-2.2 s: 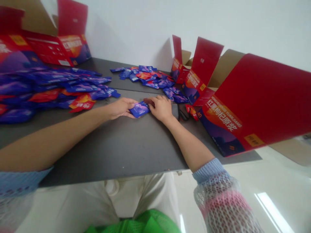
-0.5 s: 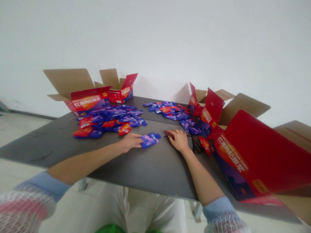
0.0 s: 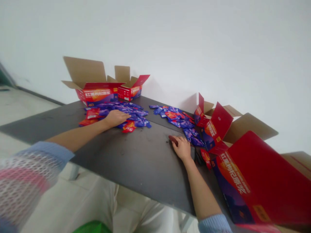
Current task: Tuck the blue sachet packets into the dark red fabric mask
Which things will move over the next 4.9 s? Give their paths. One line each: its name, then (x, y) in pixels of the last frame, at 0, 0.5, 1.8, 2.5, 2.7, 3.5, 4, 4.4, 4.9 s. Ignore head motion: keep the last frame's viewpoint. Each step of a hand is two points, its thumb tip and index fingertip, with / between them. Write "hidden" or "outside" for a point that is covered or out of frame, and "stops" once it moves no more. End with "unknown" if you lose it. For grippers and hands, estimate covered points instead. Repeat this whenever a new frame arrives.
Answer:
red sachet packet: (171, 115) (171, 115) (167, 112) (170, 139) (169, 139) (160, 142) (163, 142) (162, 142) (158, 143)
dark red fabric mask: (176, 140) (176, 140) (174, 141) (165, 147) (164, 146) (169, 142) (175, 141) (174, 139) (163, 144)
right hand: (174, 142)/(172, 137) (173, 143)/(172, 137) (171, 142)/(170, 138) (160, 146)/(162, 135) (161, 146)/(162, 135) (168, 141)/(169, 136) (175, 140)/(173, 138) (174, 138)/(173, 137) (163, 144)/(163, 139)

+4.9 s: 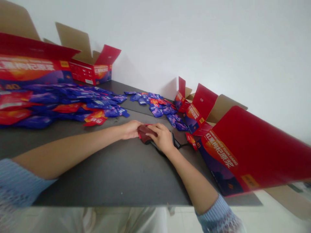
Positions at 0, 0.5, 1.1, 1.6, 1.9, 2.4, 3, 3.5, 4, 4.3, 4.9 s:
red sachet packet: (141, 134) (149, 131) (148, 132) (149, 132) (146, 129) (141, 132) (146, 126) (147, 130) (141, 134) (142, 132) (148, 130)
dark red fabric mask: (148, 133) (163, 128) (157, 128) (163, 128) (155, 128) (148, 131) (146, 136) (159, 130) (147, 130) (150, 128) (158, 128)
left hand: (146, 128)/(150, 127) (144, 126)/(149, 125) (145, 128)/(150, 127) (144, 128)/(148, 125) (141, 120)/(146, 122) (141, 119)/(147, 122) (146, 128)/(151, 128) (144, 129)/(151, 125) (144, 126)/(149, 125) stops
right hand: (147, 134)/(146, 128) (164, 126)/(161, 122) (157, 128)/(154, 125) (164, 128)/(161, 124) (158, 130)/(155, 125) (150, 133)/(146, 126) (147, 137)/(140, 134) (161, 130)/(155, 127) (149, 132)/(142, 129) (151, 131)/(145, 128) (160, 128)/(154, 124)

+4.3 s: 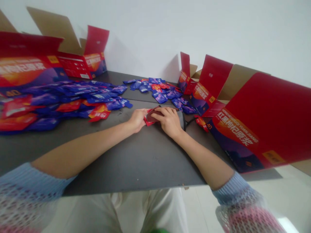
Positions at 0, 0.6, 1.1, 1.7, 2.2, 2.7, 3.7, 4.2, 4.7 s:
red sachet packet: (148, 120) (154, 118) (151, 120) (153, 118) (150, 121) (155, 119) (149, 125) (148, 121) (153, 118)
dark red fabric mask: (155, 115) (164, 114) (158, 114) (164, 113) (156, 114) (166, 115) (156, 118) (157, 118) (164, 112)
left hand: (149, 113)/(155, 109) (149, 114)/(154, 112) (150, 113)/(155, 111) (149, 113)/(154, 110) (150, 113)/(154, 111) (150, 114)/(155, 112) (152, 118)/(154, 116) (151, 112)/(154, 112) (153, 122)/(157, 115)
right hand: (157, 118)/(150, 116) (166, 114)/(159, 111) (158, 116)/(152, 114) (162, 114)/(157, 111) (156, 117)/(150, 113) (166, 113)/(162, 112) (150, 123)/(141, 123) (155, 119)/(146, 114) (162, 117)/(165, 101)

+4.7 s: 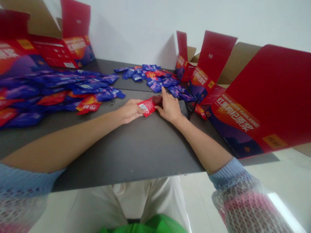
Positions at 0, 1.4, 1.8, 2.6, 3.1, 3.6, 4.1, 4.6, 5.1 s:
red sachet packet: (147, 107) (159, 122) (149, 115) (145, 104) (144, 117) (145, 120) (142, 104) (141, 114) (133, 111)
dark red fabric mask: (159, 101) (155, 105) (154, 105) (141, 113) (143, 111) (144, 112) (142, 114) (155, 104) (143, 111)
left hand: (148, 112)/(152, 104) (157, 133)/(160, 141) (146, 123)/(148, 124) (143, 131)/(143, 132) (142, 128)/(141, 125) (141, 129)/(141, 125) (143, 129)/(143, 129) (142, 127)/(141, 123) (142, 128)/(141, 127)
right hand: (158, 107)/(160, 88) (152, 109)/(153, 100) (151, 106)/(153, 101) (145, 121)/(137, 116) (144, 115)/(138, 111) (145, 119)/(139, 111) (145, 118)/(136, 118) (159, 106)/(149, 105) (145, 116)/(135, 115)

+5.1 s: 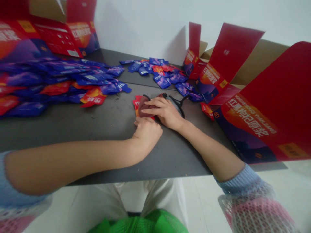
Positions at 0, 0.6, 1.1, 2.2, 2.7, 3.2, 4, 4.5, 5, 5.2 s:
red sachet packet: (139, 107) (143, 108) (149, 114) hidden (150, 113) (151, 112) (149, 113) (151, 101) (150, 113) (152, 110)
dark red fabric mask: (149, 107) (159, 101) (150, 107) (148, 109) (154, 103) (157, 98) (154, 103) (146, 113) (154, 100) (164, 98)
left hand: (148, 126)/(147, 124) (148, 120)/(147, 119) (149, 122)/(148, 123) (151, 125)/(150, 127) stops
right hand: (151, 113)/(141, 111) (162, 104)/(152, 104) (156, 107)/(143, 102) (152, 113)/(144, 108) (157, 107)/(148, 100) (164, 101)/(152, 95) (154, 109)/(150, 98) (152, 112)/(142, 105) (156, 105)/(156, 96) (168, 100)/(168, 96)

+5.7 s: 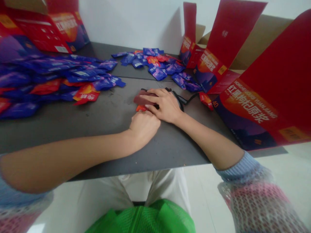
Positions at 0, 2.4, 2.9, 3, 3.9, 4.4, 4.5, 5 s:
red sachet packet: (141, 108) hidden hidden hidden (148, 104) (110, 56) (91, 26) hidden
dark red fabric mask: (147, 99) (147, 94) (146, 97) (147, 96) (155, 91) (166, 93) (163, 94) (154, 99)
right hand: (146, 106)/(141, 96) (153, 99)/(137, 96) (153, 99)/(136, 95) (154, 98)/(136, 94) (156, 93)/(148, 90) (165, 94)/(157, 93) (163, 96)/(154, 95) (157, 103)/(145, 100)

